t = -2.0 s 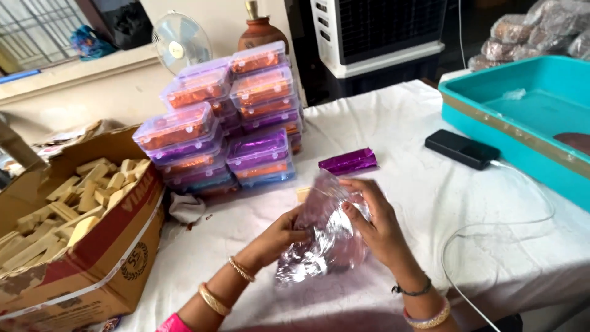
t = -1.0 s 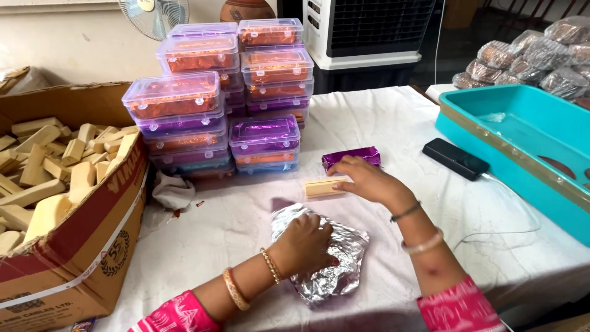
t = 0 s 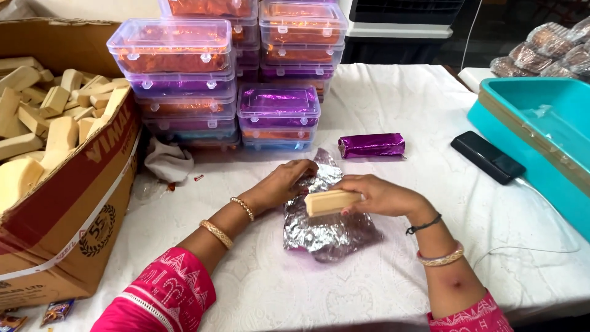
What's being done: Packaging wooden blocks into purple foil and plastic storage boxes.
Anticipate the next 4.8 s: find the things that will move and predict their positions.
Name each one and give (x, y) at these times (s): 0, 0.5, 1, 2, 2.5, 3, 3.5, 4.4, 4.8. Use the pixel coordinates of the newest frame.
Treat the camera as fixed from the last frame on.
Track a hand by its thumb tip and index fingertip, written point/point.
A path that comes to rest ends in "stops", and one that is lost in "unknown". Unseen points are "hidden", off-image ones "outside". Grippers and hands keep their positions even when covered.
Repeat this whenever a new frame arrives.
bunch of pale wooden blocks: (333, 202) (327, 205) (326, 204) (328, 195) (329, 194) (330, 194) hidden hidden (313, 199)
left hand: (309, 193)/(315, 172) (312, 185)/(300, 176) (297, 189)/(305, 168) (312, 180)/(321, 174) (318, 205)/(330, 176) (316, 200)/(331, 185) (315, 207)/(326, 198) (309, 208)/(314, 204) (304, 191)/(309, 180)
right hand: (341, 216)/(331, 194) (338, 215)/(330, 195) (336, 212)/(324, 185) (338, 208)/(332, 181) (337, 207)/(343, 173) (346, 208)/(344, 152) (358, 200)/(352, 197) (338, 205)/(333, 183) (338, 206)/(333, 183)

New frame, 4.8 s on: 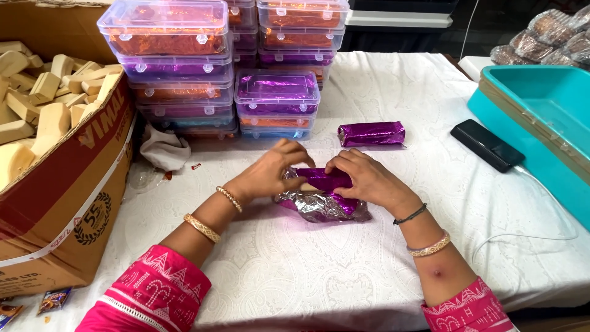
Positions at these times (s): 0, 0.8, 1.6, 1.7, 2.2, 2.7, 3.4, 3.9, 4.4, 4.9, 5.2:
left hand: (302, 180)/(307, 169) (321, 195)/(318, 174) (321, 186)/(316, 173) (321, 186)/(317, 173) (322, 187)/(317, 174) (320, 190)/(321, 174) (322, 183)/(316, 169) (316, 178)/(337, 167) (316, 180)/(338, 179) stops
right hand: (336, 195)/(331, 172) (338, 192)/(335, 169) (343, 188)/(330, 164) (342, 188)/(332, 165) (343, 190)/(345, 174) (351, 194)/(352, 174) (343, 186)/(342, 163) (344, 185)/(339, 161) (345, 183)/(342, 160) (350, 181)/(357, 167) (364, 195)/(350, 185)

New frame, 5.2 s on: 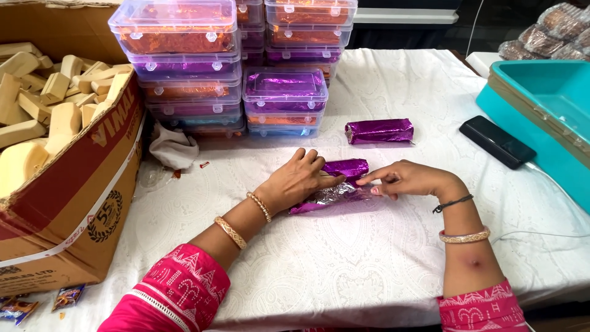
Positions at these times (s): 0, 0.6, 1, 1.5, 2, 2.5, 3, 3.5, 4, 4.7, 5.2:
purple and silver foil sheet: (334, 183) (335, 182) (336, 182) (337, 184) (342, 186) (338, 175) (334, 173) (333, 175) (329, 171) (336, 172) (336, 173)
left hand: (322, 180)/(346, 177) (321, 180)/(347, 178) (322, 185)/(347, 182) (320, 190)/(342, 187) (340, 221)/(330, 200) (327, 177)/(321, 177) (321, 159)/(314, 157) (323, 164)/(318, 159) (301, 143)/(296, 141) (332, 180)/(335, 169) (334, 181)/(337, 169)
right hand: (371, 194)/(357, 183) (376, 189)/(367, 171) (368, 161)/(364, 155) (356, 181)/(355, 168) (357, 182)/(355, 170) (356, 172)/(356, 170) (346, 169)/(358, 163) (347, 169)/(354, 165) (346, 169)/(352, 165) (355, 164)/(367, 155) (357, 164)/(369, 152)

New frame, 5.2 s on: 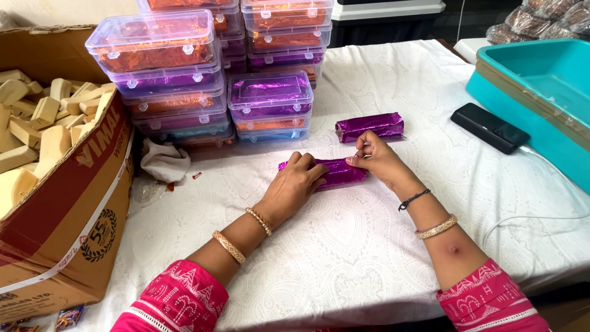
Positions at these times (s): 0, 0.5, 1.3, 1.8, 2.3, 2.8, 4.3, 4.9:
purple and silver foil sheet: (326, 172) (325, 173) (324, 175) (322, 175) (326, 176) (331, 173) (374, 145) (372, 143)
left hand: (323, 181)/(326, 169) (323, 181)/(320, 166) (322, 183)/(316, 166) (321, 182)/(313, 165) (321, 184)/(312, 169) (315, 195)/(311, 168) (362, 162)/(367, 141) (363, 162)/(363, 138)
right hand: (347, 161)/(358, 149) (345, 161)/(357, 154) (340, 158)/(339, 143) (335, 168)/(330, 164) (335, 173)/(333, 165) (345, 182)/(340, 164) (392, 133)/(398, 128) (384, 143)/(385, 135)

